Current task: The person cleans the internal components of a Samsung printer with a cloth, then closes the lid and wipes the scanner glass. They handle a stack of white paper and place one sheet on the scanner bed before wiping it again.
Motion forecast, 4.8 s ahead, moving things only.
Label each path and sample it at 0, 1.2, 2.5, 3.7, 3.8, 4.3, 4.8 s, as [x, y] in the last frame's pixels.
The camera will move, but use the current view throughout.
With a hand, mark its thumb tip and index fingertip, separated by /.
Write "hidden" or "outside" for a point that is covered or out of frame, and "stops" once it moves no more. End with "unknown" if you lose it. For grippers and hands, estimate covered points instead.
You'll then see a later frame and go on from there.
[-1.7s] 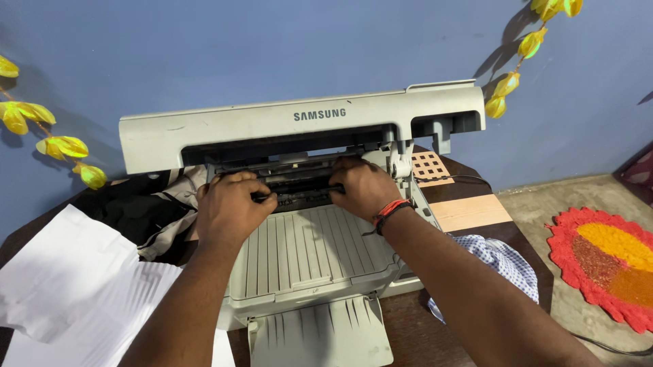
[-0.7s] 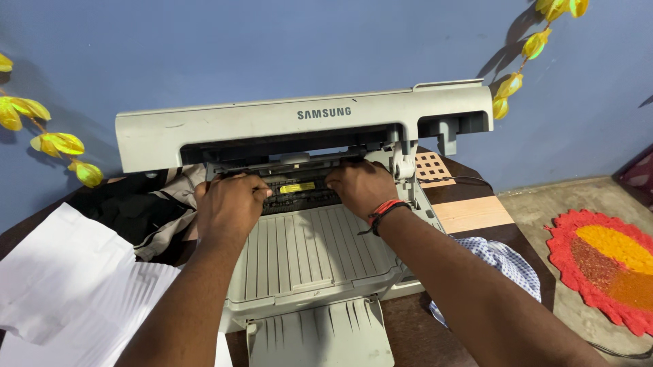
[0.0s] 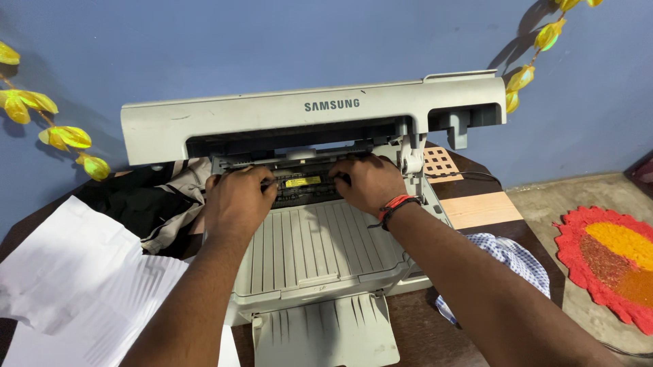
left hand: [273, 190]/[269, 184] [270, 185]/[261, 181] [276, 199]/[275, 196] [278, 202]/[278, 198] [279, 203]/[279, 197] [281, 199]/[275, 182] [281, 197]/[275, 178]
right hand: [339, 181]/[336, 174] [340, 170]/[336, 166] [339, 191]/[336, 182] [339, 193]/[341, 187] [339, 193]/[340, 187] [337, 192]/[337, 173] [336, 188]/[335, 168]

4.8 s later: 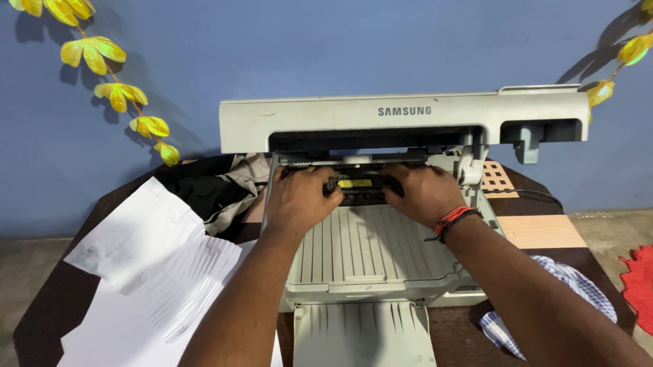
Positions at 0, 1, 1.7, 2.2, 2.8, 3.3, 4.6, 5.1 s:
narrow ribbed inner printer flap: [357, 163] [358, 163] [359, 173] [362, 178] [361, 188] stops
left hand: [336, 194]/[330, 177] [337, 188]/[322, 195] [322, 205]/[323, 195] [321, 207]/[323, 196] [330, 226]/[331, 222] [367, 277]/[358, 251] [365, 289]/[357, 260] [284, 225]/[266, 204]
right hand: [389, 191]/[389, 172] [411, 163]/[399, 158] [406, 200]/[401, 188] [410, 207]/[400, 192] [405, 221]/[399, 194] [387, 282]/[383, 251] [388, 289]/[381, 258] [370, 304]/[365, 259]

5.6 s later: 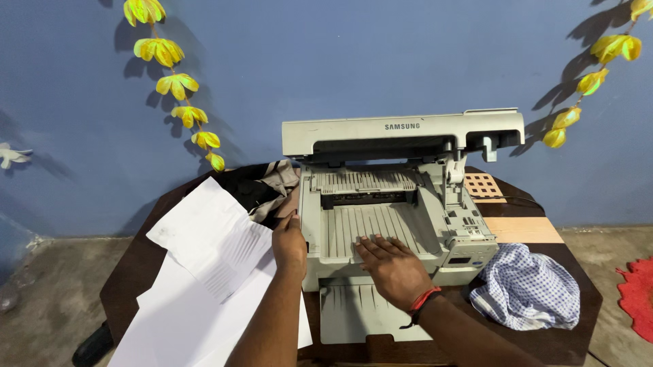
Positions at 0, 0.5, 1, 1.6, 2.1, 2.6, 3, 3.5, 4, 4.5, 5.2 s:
large ribbed printer output tray cover: [371, 231] [370, 233] [371, 196] [368, 175] [370, 230] [380, 241] stops
left hand: [296, 216]/[298, 213] [295, 216]/[297, 212] [299, 216]/[290, 205] [295, 206]/[286, 190] [274, 201]/[277, 195] [305, 204]/[298, 197] [322, 215]/[311, 202] [327, 216]/[325, 209] [368, 268]/[352, 236] [361, 285]/[357, 239] [374, 140]/[348, 111]
right hand: [364, 267]/[358, 244] [367, 266]/[359, 251] [374, 206]/[364, 201] [370, 167]/[359, 166] [366, 259]/[361, 249] [366, 265]/[357, 253] [365, 264]/[358, 254] [368, 266]/[361, 255] [392, 262]/[385, 241] [402, 261]/[388, 243] [461, 129]/[471, 101]

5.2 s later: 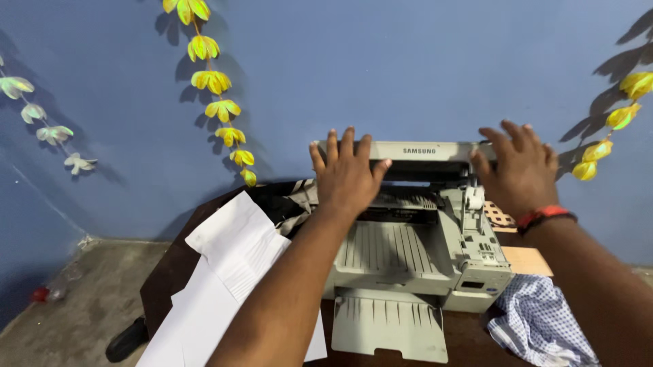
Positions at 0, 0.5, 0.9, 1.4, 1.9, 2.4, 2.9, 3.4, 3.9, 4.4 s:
Samsung printer scanner lid unit: [422, 156] [406, 158] [406, 167] [405, 178] [405, 179] [402, 198] [404, 211] stops
left hand: [387, 160]/[364, 132] [366, 152]/[350, 139] [364, 165]/[350, 149] [366, 201]/[342, 170] [365, 206]/[341, 173] [362, 238]/[339, 199] [364, 263]/[340, 218] [359, 269]/[339, 223] [335, 273]/[299, 230] [411, 249]/[433, 216]
right hand: [471, 153]/[482, 128] [485, 146]/[483, 141] [483, 160]/[489, 149] [480, 193]/[497, 175] [480, 196]/[492, 179] [473, 230]/[491, 207] [472, 256]/[491, 227] [471, 265]/[487, 235] [468, 286]/[501, 259] [424, 268]/[418, 277]

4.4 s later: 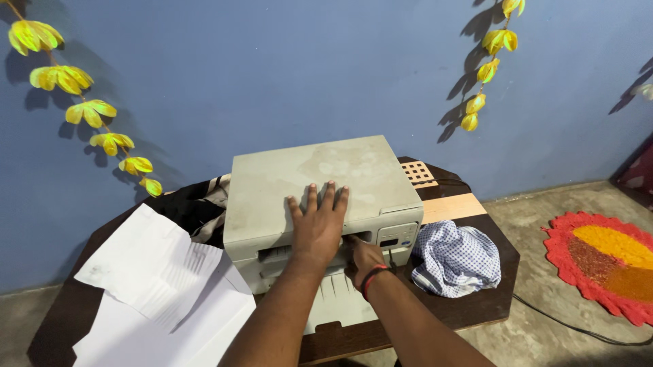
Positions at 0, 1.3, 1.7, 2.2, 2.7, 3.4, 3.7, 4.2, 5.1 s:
left hand: [329, 220]/[342, 185] [336, 223]/[343, 188] [326, 222]/[343, 189] [329, 225]/[345, 187] [322, 226]/[345, 189] [325, 225]/[341, 191] [349, 243]/[332, 216] [347, 213]/[340, 213] [341, 209]/[339, 211]
right hand: [349, 235]/[347, 244] [349, 235]/[341, 240] [350, 233]/[341, 234] [350, 235]/[341, 238] [351, 235]/[341, 231] [346, 235]/[341, 240] [356, 231]/[345, 232] stops

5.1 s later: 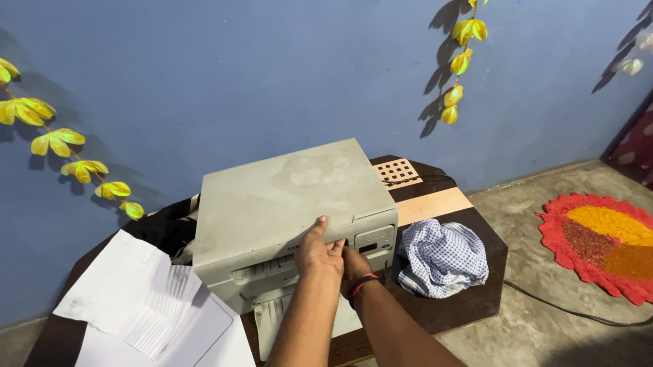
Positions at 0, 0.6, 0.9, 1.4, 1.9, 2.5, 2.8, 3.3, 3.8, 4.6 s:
left hand: [321, 217]/[320, 219] [323, 220]/[320, 221] [323, 219]/[318, 223] [322, 219]/[318, 222] [306, 224]/[310, 224] [310, 213]/[309, 211] [307, 213]/[305, 210] [313, 218]/[313, 214] [320, 273]/[311, 251] [335, 254]/[334, 247]
right hand: [337, 242]/[331, 242] [337, 240]/[330, 243] [338, 241]/[332, 244] [336, 243]/[327, 246] [329, 235]/[322, 234] [333, 228]/[331, 237] [332, 226]/[333, 234] [334, 231]/[338, 238] [360, 247]/[383, 236] [383, 199]/[384, 195]

